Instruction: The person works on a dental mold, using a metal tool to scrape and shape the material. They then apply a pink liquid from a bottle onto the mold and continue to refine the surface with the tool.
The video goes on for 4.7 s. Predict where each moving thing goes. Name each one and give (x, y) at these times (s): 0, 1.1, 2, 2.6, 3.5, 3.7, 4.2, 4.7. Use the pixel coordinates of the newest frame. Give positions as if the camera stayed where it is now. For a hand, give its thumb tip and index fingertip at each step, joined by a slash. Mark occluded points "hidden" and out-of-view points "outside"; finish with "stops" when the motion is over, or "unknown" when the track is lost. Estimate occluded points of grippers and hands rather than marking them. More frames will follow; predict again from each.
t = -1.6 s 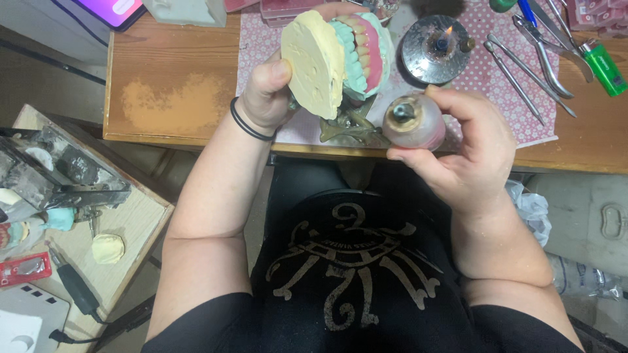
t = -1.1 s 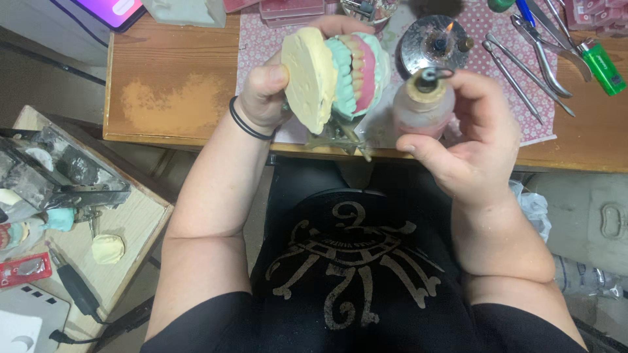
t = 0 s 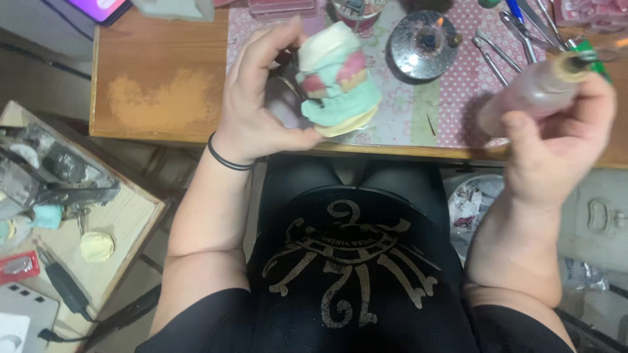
dental mold on hinged metal articulator: (332, 80) (331, 96) (326, 112) (352, 89) (361, 89) (364, 92) (332, 107) (358, 126)
plastic torch bottle of pink liquid: (530, 95) (384, 119) (367, 127) outside (590, 106) (590, 106) (590, 106) hidden
left hand: (328, 126)/(296, 28) (341, 143)/(326, 27) (338, 143)/(350, 32) (338, 137)/(332, 29) (357, 146)/(334, 52) (359, 144)/(342, 58) (297, 89)/(317, 53) (240, 140)/(309, 58)
right hand: (510, 118)/(565, 76) (388, 138)/(422, 86) (374, 149)/(398, 90) outside (423, 139)/(419, 73) (379, 144)/(371, 68) (343, 157)/(345, 83) (435, 157)/(415, 85)

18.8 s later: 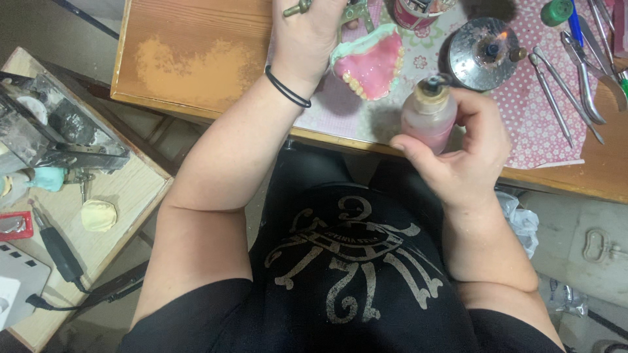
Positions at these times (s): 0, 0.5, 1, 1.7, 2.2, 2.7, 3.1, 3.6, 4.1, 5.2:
dental mold on hinged metal articulator: hidden hidden (384, 55) (370, 76) (365, 92) stops
plastic torch bottle of pink liquid: (429, 118) (454, 112) outside hidden hidden hidden hidden hidden hidden hidden
long metal wax carving tool: (569, 94) (569, 94) (569, 94) (566, 85) (544, 123) (490, 116) (485, 122) (483, 118) stops
right hand: (394, 142)/(444, 99) (424, 133)/(477, 91) outside (586, 103)/(591, 95) (522, 115)/(524, 116) (420, 110)/(440, 109) (412, 113)/(431, 113) (416, 112)/(434, 112) (415, 113)/(435, 112) (411, 117)/(429, 115)

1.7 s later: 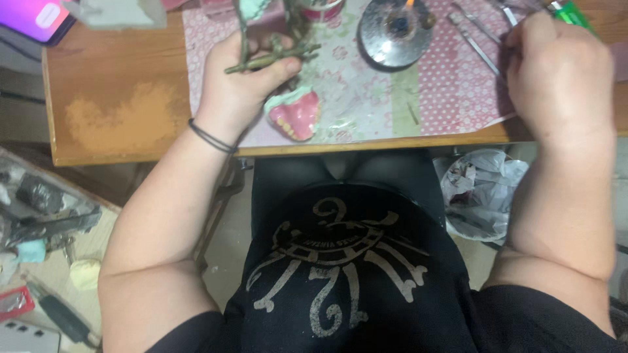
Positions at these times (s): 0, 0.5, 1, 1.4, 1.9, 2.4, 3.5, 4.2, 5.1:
dental mold on hinged metal articulator: (286, 83) (289, 100) stops
long metal wax carving tool: (496, 37) (459, 91) (401, 99) (398, 106) (396, 102) (395, 103) (393, 103) (391, 98) (394, 94)
left hand: (300, 64)/(289, 46) (297, 66)/(275, 70) (297, 65)/(277, 73) (297, 66)/(275, 71) (296, 67)/(276, 71) (298, 68)/(281, 68) stops
right hand: (520, 51)/(523, 42) (439, 88)/(443, 87) (339, 108)/(356, 102) (333, 112)/(349, 108) (337, 110)/(351, 106) (336, 111)/(353, 106) (334, 115)/(348, 110) (334, 114)/(350, 109) (336, 103)/(354, 99)

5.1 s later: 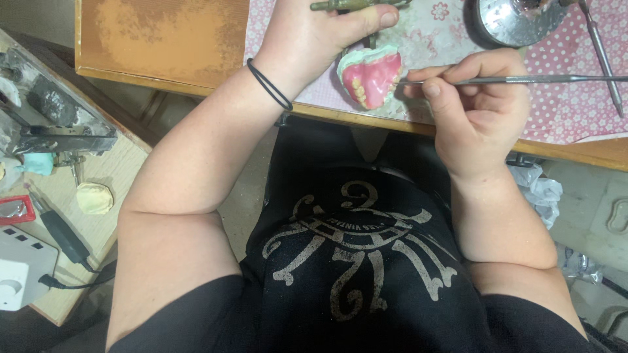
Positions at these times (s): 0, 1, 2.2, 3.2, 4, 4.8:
dental mold on hinged metal articulator: (369, 61) (368, 61) (369, 61) (370, 61) (363, 53) (366, 36)
long metal wax carving tool: (520, 79) (520, 91) (525, 77) (523, 84) (526, 65) hidden
left hand: (392, 19)/(371, 13) (391, 19)/(364, 17) (391, 20)/(362, 17) (392, 19)/(368, 12) (383, 2)/(363, 7) outside
right hand: (433, 75)/(459, 76) (429, 80)/(454, 82) (443, 64)/(472, 68) (438, 74)/(465, 75) (441, 63)/(467, 66) unknown

